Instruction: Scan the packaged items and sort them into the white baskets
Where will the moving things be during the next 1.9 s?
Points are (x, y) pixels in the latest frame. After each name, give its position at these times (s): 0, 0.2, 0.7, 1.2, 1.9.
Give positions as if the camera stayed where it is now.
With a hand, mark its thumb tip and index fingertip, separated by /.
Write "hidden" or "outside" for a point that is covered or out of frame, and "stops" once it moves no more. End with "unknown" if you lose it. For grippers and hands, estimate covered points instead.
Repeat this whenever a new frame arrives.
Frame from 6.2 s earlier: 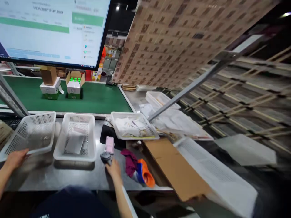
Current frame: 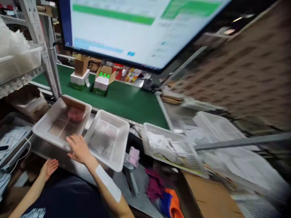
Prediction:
gray handheld barcode scanner: (130, 176) (130, 176) (130, 176) (129, 170) (120, 153)
white plastic basket: (106, 139) (105, 138) (106, 147) (109, 146) (109, 146)
left hand: (57, 155)/(58, 161) (32, 154)/(38, 155) (76, 125)/(76, 122) (79, 122)/(78, 123) (103, 130)/(103, 128)
right hand: (68, 155)/(67, 138) (86, 155)/(89, 143) (97, 172)/(97, 164) (126, 172)/(127, 173) (119, 161)/(120, 156)

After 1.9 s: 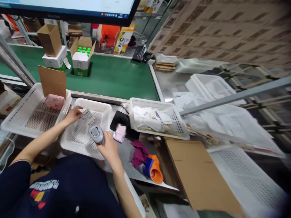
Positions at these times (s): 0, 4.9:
left hand: (82, 114)/(84, 112) (97, 73)/(95, 75)

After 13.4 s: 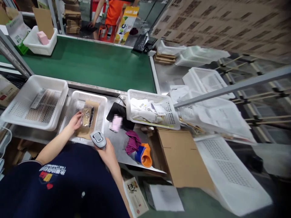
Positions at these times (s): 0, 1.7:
gray handheld barcode scanner: (99, 140) (108, 123)
slim gray packaged item: (38, 98) (57, 83)
left hand: (84, 113)/(85, 112) (55, 87)/(59, 90)
right hand: (96, 144)/(97, 139) (105, 125)/(107, 121)

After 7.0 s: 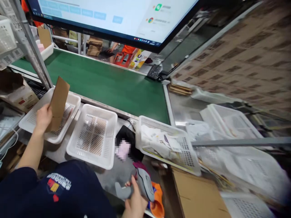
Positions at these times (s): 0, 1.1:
gray handheld barcode scanner: (141, 185) (132, 162)
flat brown cardboard piece: (58, 104) (100, 130)
left hand: (52, 107)/(53, 105) (107, 98)/(103, 101)
right hand: (130, 173)/(136, 176) (122, 153)/(124, 155)

